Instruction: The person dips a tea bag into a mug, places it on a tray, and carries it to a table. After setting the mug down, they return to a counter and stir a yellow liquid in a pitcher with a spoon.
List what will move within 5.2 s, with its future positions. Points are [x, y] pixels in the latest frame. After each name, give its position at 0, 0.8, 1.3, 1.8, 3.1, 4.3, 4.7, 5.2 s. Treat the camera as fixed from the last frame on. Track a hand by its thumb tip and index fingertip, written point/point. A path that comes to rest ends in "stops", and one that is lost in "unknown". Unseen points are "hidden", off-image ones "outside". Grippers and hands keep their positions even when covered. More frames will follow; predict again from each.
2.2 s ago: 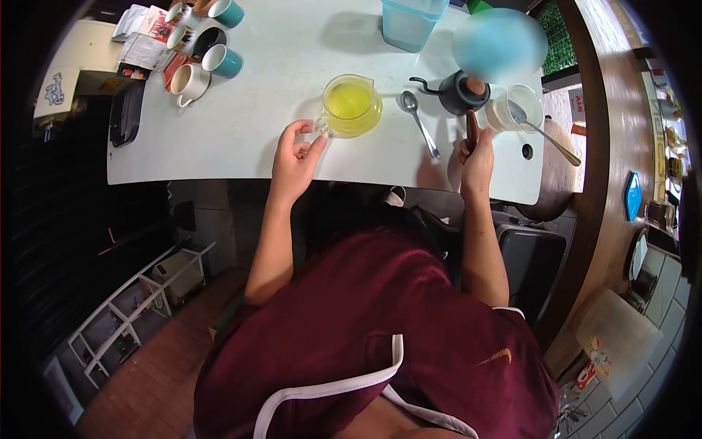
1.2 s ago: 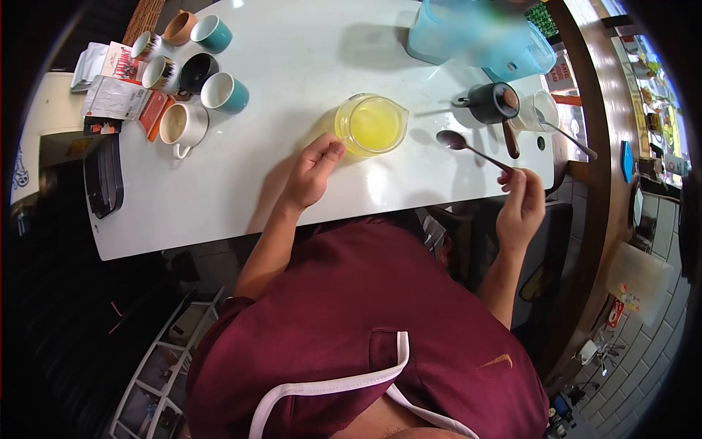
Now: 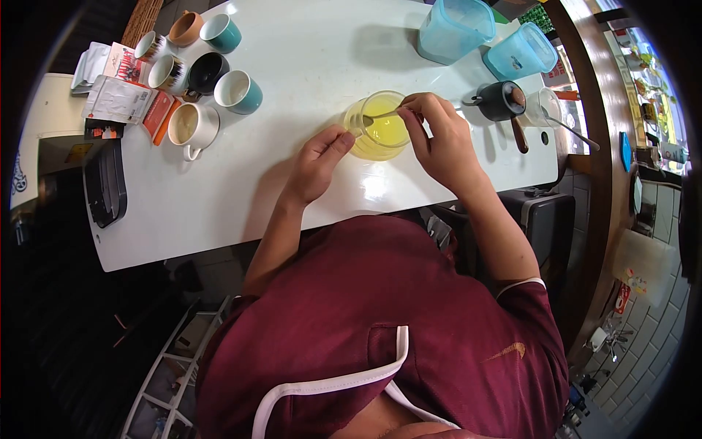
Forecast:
small metal spoon: [389, 114] [395, 106] [387, 108] [390, 132] [396, 114] [396, 141] [385, 137] [382, 125]
right hand: [403, 114]/[410, 111] [404, 105]/[409, 99] [398, 104]/[405, 101] [400, 117]/[408, 114] [406, 113]/[413, 113] [407, 131]/[414, 129] [396, 131]/[404, 129] [391, 128]/[400, 128]

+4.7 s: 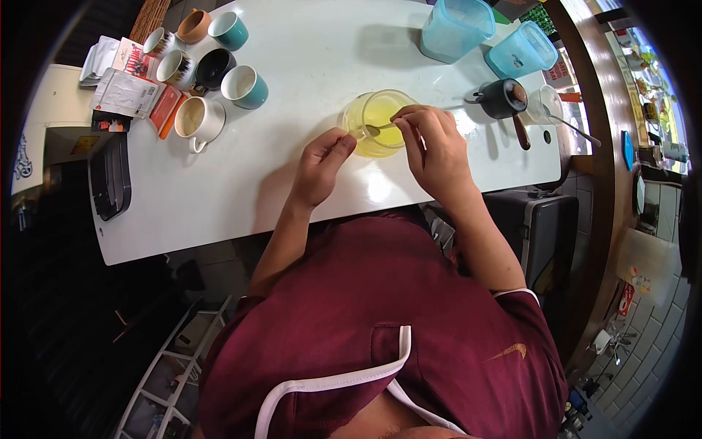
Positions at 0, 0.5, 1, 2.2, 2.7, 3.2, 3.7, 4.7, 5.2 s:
small metal spoon: [387, 126] [384, 115] [401, 113] [401, 124] [406, 120] [392, 113] [391, 104] [408, 100] [409, 110]
left hand: [350, 136]/[354, 149] [349, 134]/[354, 150] [347, 136]/[350, 153] [352, 133]/[354, 151] [353, 123]/[355, 141] [347, 117]/[346, 137] [351, 118]/[354, 136] [345, 120]/[348, 139] [346, 122]/[349, 140]
right hand: [398, 122]/[405, 119] [393, 119]/[401, 118] [407, 114]/[414, 112] [407, 117]/[416, 115] [414, 114]/[422, 113] [403, 107]/[410, 106] [404, 99]/[409, 97] [415, 95]/[421, 92] [417, 98]/[424, 95]

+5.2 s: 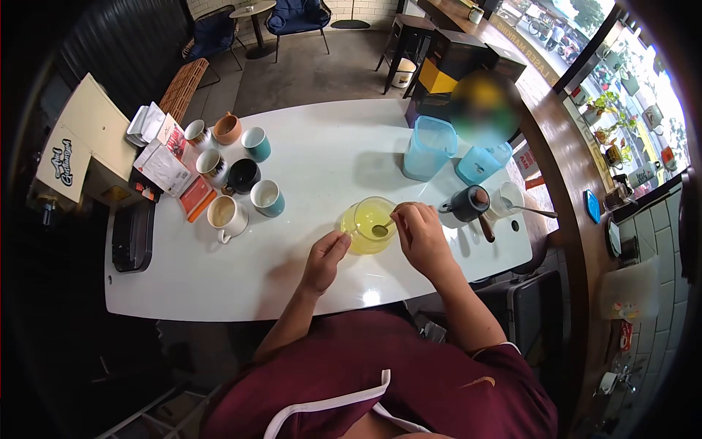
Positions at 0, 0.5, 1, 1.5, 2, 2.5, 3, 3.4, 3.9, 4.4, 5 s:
small metal spoon: [388, 225] [376, 230] [372, 221] [383, 213] [387, 226] [376, 229] [380, 224] [391, 230] [382, 217] [393, 212] [444, 234]
left hand: [345, 235]/[347, 249] [343, 233]/[344, 248] [345, 233]/[345, 247] [344, 233]/[344, 248] [343, 233]/[347, 246] [345, 235]/[348, 247] [353, 236]/[359, 246] [348, 236]/[348, 251] [344, 230]/[345, 246] [355, 236]/[358, 250] [399, 260]/[404, 273]
right hand: [394, 216]/[399, 214] [385, 222]/[389, 219] [382, 217]/[386, 214] [393, 209]/[396, 207] [397, 217]/[400, 214] [387, 221]/[391, 217] [390, 219]/[393, 215] [399, 221]/[401, 217] [386, 219]/[392, 216] [399, 212]/[402, 208] [447, 230]/[453, 227]

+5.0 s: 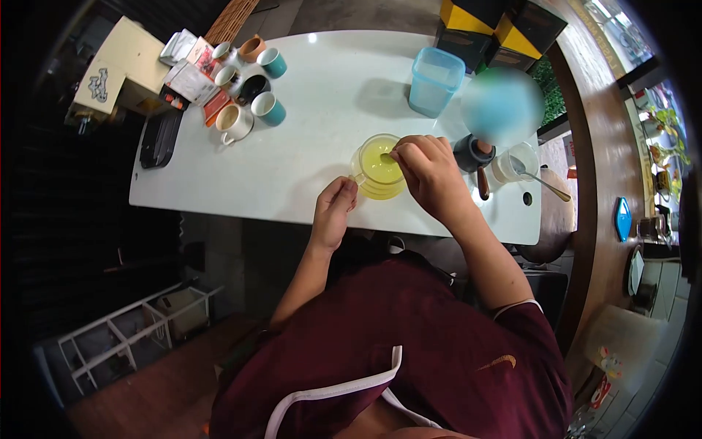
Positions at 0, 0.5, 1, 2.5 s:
small metal spoon: [391, 157] [395, 171] [440, 164] [445, 186]
right hand: [396, 155]/[403, 152] [414, 181]/[423, 180] [484, 190]/[479, 189] [454, 209]/[460, 214]

